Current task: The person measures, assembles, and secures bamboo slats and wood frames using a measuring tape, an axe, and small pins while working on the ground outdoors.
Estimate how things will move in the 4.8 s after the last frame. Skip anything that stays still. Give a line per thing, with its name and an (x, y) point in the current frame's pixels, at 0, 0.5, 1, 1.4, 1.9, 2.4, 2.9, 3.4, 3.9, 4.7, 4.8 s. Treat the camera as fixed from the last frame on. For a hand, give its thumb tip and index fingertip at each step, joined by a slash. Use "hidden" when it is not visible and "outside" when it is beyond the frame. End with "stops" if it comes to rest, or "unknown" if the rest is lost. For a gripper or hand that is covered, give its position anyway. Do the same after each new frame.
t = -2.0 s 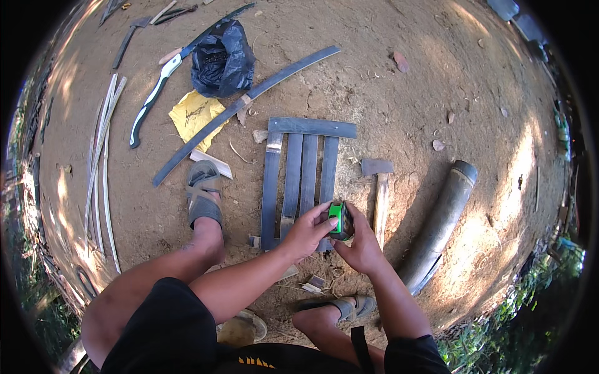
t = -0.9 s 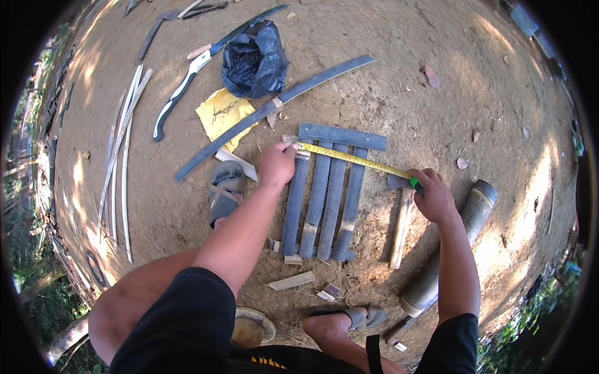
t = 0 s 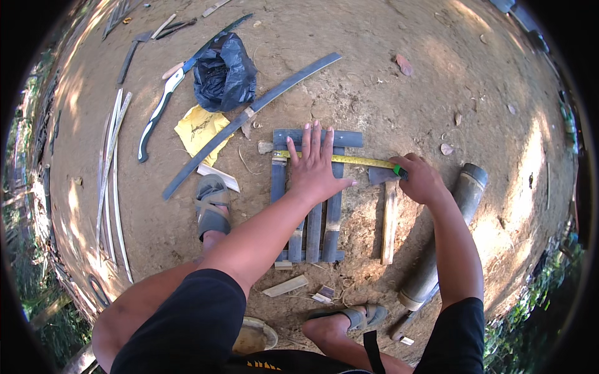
green tape measure: (400, 170) (400, 170) (399, 169) (400, 169) (399, 170) (390, 183) (427, 246) (437, 198) (437, 196) stops
right hand: (404, 181)/(394, 160) (404, 180)/(393, 160) (405, 179)/(392, 159) (405, 178)/(393, 158) (405, 181)/(392, 160) (390, 191)/(383, 171) (422, 255)/(420, 234) (430, 204)/(443, 190) (421, 189)/(451, 175) (341, 150)/(342, 129) (342, 149)/(341, 129)

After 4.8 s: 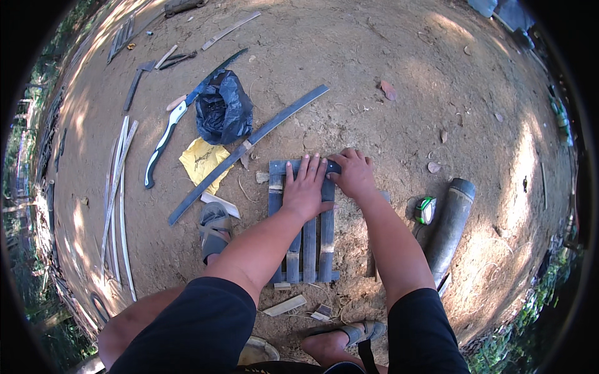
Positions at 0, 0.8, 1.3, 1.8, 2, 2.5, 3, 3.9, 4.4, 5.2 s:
small axe with wooden handle: (378, 224) (378, 224) (368, 212) (351, 193) (362, 190) (379, 192) (352, 191) (366, 188) (359, 190) (395, 209)
right hand: (333, 176)/(332, 157) (379, 239)/(397, 222) (360, 252)/(365, 235) (354, 233)/(362, 214) (357, 231)/(366, 210) (355, 233)/(366, 212) (353, 230)/(361, 211) (358, 229)/(369, 210) (353, 230)/(365, 210) (386, 247)/(399, 225)

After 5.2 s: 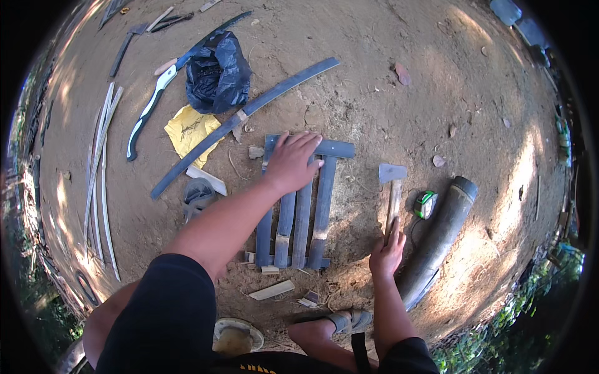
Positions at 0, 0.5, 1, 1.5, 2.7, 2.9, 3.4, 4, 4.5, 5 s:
bamboo slat frame: (297, 200) (288, 195) (292, 207) (299, 278) (300, 229) (312, 212) (312, 205) stops
left hand: (321, 171)/(316, 137) (291, 151)/(296, 136) (289, 167)/(295, 149) (283, 251)/(303, 215) (305, 172)/(320, 155) (315, 161)/(322, 150) (300, 156)/(316, 134) stops
right hand: (380, 237)/(396, 216) (370, 250)/(392, 227) (432, 336)/(459, 319) outside (322, 258)/(328, 253) (326, 243)/(338, 238) (323, 250)/(344, 231) stops

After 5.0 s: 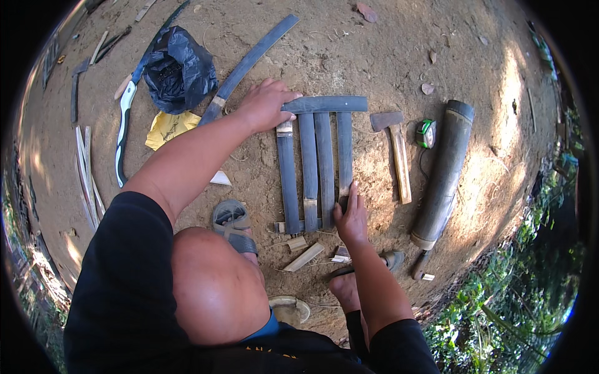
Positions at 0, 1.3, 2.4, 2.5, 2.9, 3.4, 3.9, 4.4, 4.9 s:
small metal nail: hidden hidden hidden hidden (180, 80) (186, 90) (270, 111) (281, 100) (281, 96)
left hand: (291, 117)/(297, 96) (296, 122)/(301, 99) (195, 80)/(192, 77) (193, 81)/(190, 78) (183, 77)/(182, 76) (186, 83)/(189, 78) (268, 111)/(272, 109) (281, 100)/(280, 98) (281, 97)/(281, 95)
right hand: (336, 206)/(355, 182) (320, 129)/(323, 102) (331, 133)/(327, 100) (330, 133)/(327, 100) (332, 133)/(327, 100) (333, 134)/(325, 102) (333, 131)/(321, 102) (329, 130)/(319, 99) (325, 130)/(318, 98)

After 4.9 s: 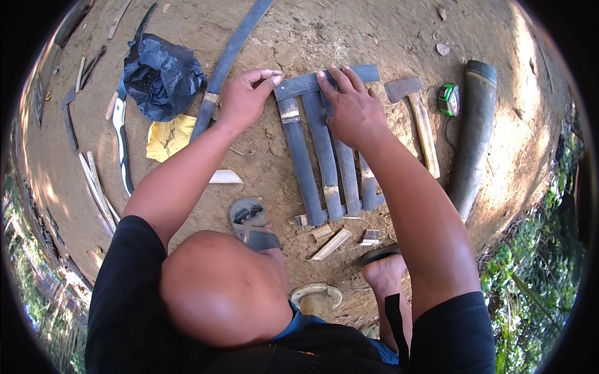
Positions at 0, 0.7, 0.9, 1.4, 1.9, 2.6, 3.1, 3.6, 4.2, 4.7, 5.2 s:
small axe with wooden handle: (419, 119) (419, 119) (419, 119) (419, 119) (419, 119) (420, 118) (399, 130) (334, 113) (354, 114) (341, 113) (350, 111)
small metal nail: (280, 78) (310, 83) (311, 85) stops
left hand: (280, 79)/(279, 76) (309, 85)/(304, 83) (309, 86)/(305, 84) (309, 83)/(305, 81) (310, 83)/(306, 81) (312, 83)/(307, 83) (311, 82)/(307, 83) (311, 84)/(308, 82) (312, 83)/(309, 82) (311, 84)/(308, 81) (303, 88)/(303, 82)

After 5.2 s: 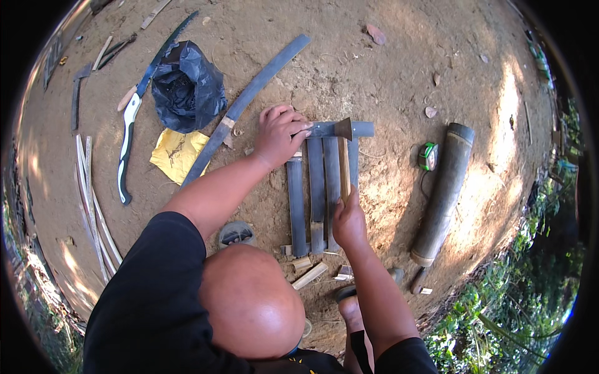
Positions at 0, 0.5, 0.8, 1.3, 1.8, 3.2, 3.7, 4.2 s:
small axe with wooden handle: (344, 159) (342, 164) (369, 165) (332, 158) (335, 150) (390, 227) (369, 221) (365, 228)
left hand: (307, 132)/(309, 126) (308, 132)/(308, 126) (308, 133)/(309, 127) (309, 133)/(307, 123) (308, 133)/(305, 126) (260, 144)/(260, 133) (204, 97)/(203, 92) (194, 94)/(192, 95)
right hand: (340, 202)/(350, 185) (334, 202)/(344, 180) (337, 204)/(351, 183) (331, 199)/(342, 180) (336, 198)/(346, 177) (370, 258)/(384, 249) (352, 258)/(364, 248) (349, 264)/(355, 257)

